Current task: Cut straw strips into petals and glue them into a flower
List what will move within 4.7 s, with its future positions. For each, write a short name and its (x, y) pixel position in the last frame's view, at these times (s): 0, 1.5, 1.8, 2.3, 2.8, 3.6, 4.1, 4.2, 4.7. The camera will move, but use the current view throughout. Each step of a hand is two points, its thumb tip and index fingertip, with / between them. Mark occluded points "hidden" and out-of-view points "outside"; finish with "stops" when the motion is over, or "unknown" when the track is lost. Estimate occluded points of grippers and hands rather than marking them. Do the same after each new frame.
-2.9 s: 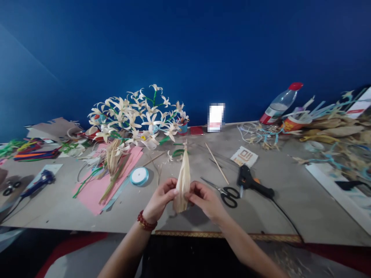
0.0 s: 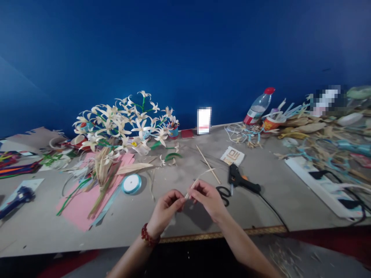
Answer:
narrow pale husk strip: (195, 183) (193, 184) (196, 185) (189, 193) (186, 193) (189, 188) (186, 188) (186, 188) (183, 202)
thin wooden stick: (208, 164) (179, 186) (178, 188) (183, 187) (175, 191) (176, 191) (175, 193) (174, 193) (174, 199)
left hand: (186, 199)/(184, 204) (181, 195)/(181, 200) (182, 195)/(183, 200) (179, 197)/(178, 202) (181, 200)/(180, 205) (180, 199)/(178, 204) (179, 202)/(179, 206) (179, 202)/(178, 206) (176, 205)/(177, 208)
right hand: (188, 189)/(191, 194) (185, 192)/(186, 204) (185, 194)/(188, 208) (190, 195)/(196, 212) (183, 198)/(188, 214) (184, 200)/(184, 212) (183, 200)/(188, 216) (183, 200)/(187, 216) (184, 203)/(194, 223)

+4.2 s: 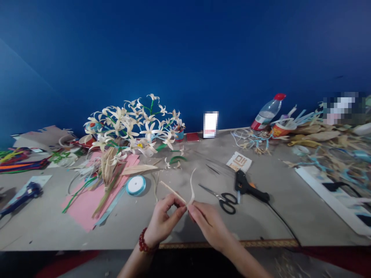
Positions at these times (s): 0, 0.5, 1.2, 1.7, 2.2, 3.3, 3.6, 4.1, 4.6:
narrow pale husk strip: (192, 193) (189, 207) (195, 214) (182, 185) (189, 193) (191, 209) (190, 211) (188, 192) (195, 193)
thin wooden stick: (180, 198) (181, 204) (189, 207) (245, 183) (191, 190) (187, 205) (199, 211) (195, 197) (183, 199)
left hand: (185, 207)/(184, 211) (182, 210)/(183, 213) (177, 205)/(176, 208) (175, 201)/(173, 204) (182, 208)/(181, 210) (182, 206)/(181, 210) (173, 198)/(172, 201) (185, 202)/(182, 205) (187, 205)/(185, 209)
right hand: (189, 206)/(192, 222) (191, 209)/(200, 230) (198, 212)/(208, 236) (243, 185)/(239, 204) (193, 203)/(197, 214) (196, 210)/(204, 231) (214, 219)/(227, 244) (199, 202)/(196, 212) (189, 208)/(188, 220)

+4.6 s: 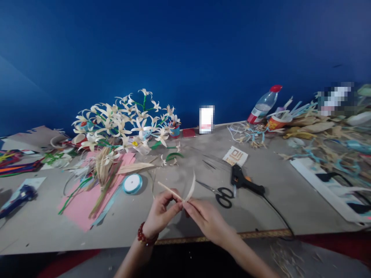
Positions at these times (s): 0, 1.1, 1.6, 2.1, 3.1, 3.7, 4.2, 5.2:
narrow pale husk strip: (191, 189) (192, 218) (184, 188) (182, 207) (185, 193) (178, 197) (177, 197) (183, 194)
thin wooden stick: (179, 197) (224, 230) (207, 173) stops
black-handled scissors: (216, 192) (216, 192) (216, 192) (216, 192) (216, 192) (216, 193) (216, 196) (195, 208)
left hand: (183, 202)/(181, 205) (167, 203)/(166, 207) (176, 204)/(174, 207) (176, 210)/(174, 213) (184, 195)/(183, 198) (175, 186)/(175, 192) (175, 185)/(175, 192) (182, 190)/(182, 198)
right hand: (185, 204)/(185, 216) (230, 226)/(242, 247) (214, 181)/(209, 175) (196, 204)/(187, 194) (188, 200)/(191, 207) (225, 201)/(221, 193) (229, 201)/(226, 200) (198, 215)/(199, 212)

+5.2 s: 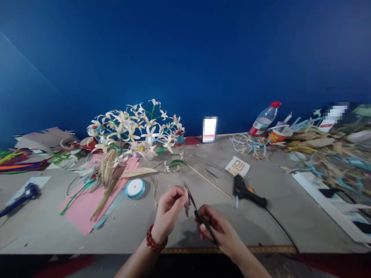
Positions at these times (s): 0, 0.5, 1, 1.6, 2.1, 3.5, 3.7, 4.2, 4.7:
black-handled scissors: (198, 214) (197, 214) (200, 214) (203, 220) (204, 220) (209, 222) (210, 222) (211, 217) (208, 221)
left hand: (186, 195)/(185, 204) (189, 197)/(187, 205) (188, 198)/(186, 205) (188, 206)/(181, 209) (187, 206)/(182, 208) (187, 200)/(181, 201) (187, 200)/(181, 201) (183, 196)/(179, 198) (186, 201)/(182, 202)
right hand: (201, 222)/(201, 220) (199, 223)/(201, 223) (201, 221)/(205, 225) (211, 234)/(211, 231) (210, 233)/(211, 231) (212, 239)/(218, 229) (213, 239)/(220, 230) (211, 228)/(217, 224) (212, 234)/(213, 227)

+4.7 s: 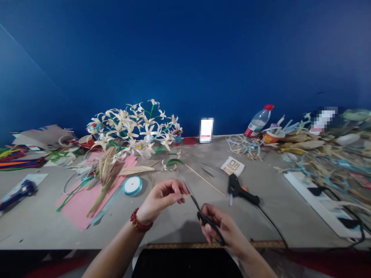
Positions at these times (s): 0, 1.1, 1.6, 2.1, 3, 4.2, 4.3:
narrow pale husk strip: (185, 197) (189, 205) (191, 198) (194, 197) (196, 208) (200, 205) (200, 209)
black-handled scissors: (201, 214) (206, 222) (208, 217) (210, 216) (214, 228) (215, 192) (208, 186)
left hand: (181, 195)/(178, 197) (186, 202)/(180, 200) (188, 195)/(183, 197) (190, 196)/(187, 199) (194, 206)/(187, 205) (198, 205)/(196, 205) (198, 207)/(194, 206)
right hand: (205, 225)/(207, 221) (208, 238)/(213, 228) (213, 229)/(215, 226) (211, 226)/(215, 226) (217, 243)/(220, 236) (200, 203)/(206, 198) (196, 199)/(202, 193)

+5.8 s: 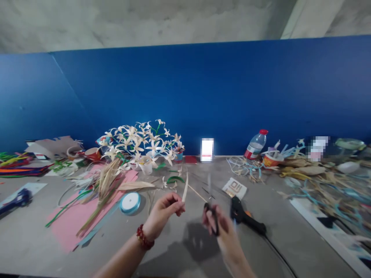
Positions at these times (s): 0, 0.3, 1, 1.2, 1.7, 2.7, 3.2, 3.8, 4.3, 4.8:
narrow pale husk strip: (185, 189) (186, 190) (184, 190) (183, 191) (184, 190) (183, 190) (185, 191) (186, 211) (190, 220) (182, 206)
black-handled scissors: (210, 205) (192, 227) (189, 224) (188, 224) (188, 225) (188, 225) (190, 225) (202, 213) (201, 209) (202, 206)
left hand: (184, 202)/(181, 205) (184, 202)/(183, 207) (182, 205)/(180, 210) (181, 204)/(180, 209) (182, 205)/(180, 211) (182, 205)/(180, 210) (183, 206)/(180, 211) (187, 211)/(184, 215) (189, 216)/(186, 218) (186, 209)/(185, 212)
right hand: (208, 209)/(209, 210) (192, 231)/(191, 236) (187, 229)/(188, 235) (186, 229)/(189, 235) (186, 231)/(189, 237) (186, 230)/(189, 237) (188, 230)/(192, 239) (193, 220)/(198, 221) (191, 220)/(196, 216) (190, 216)/(196, 215)

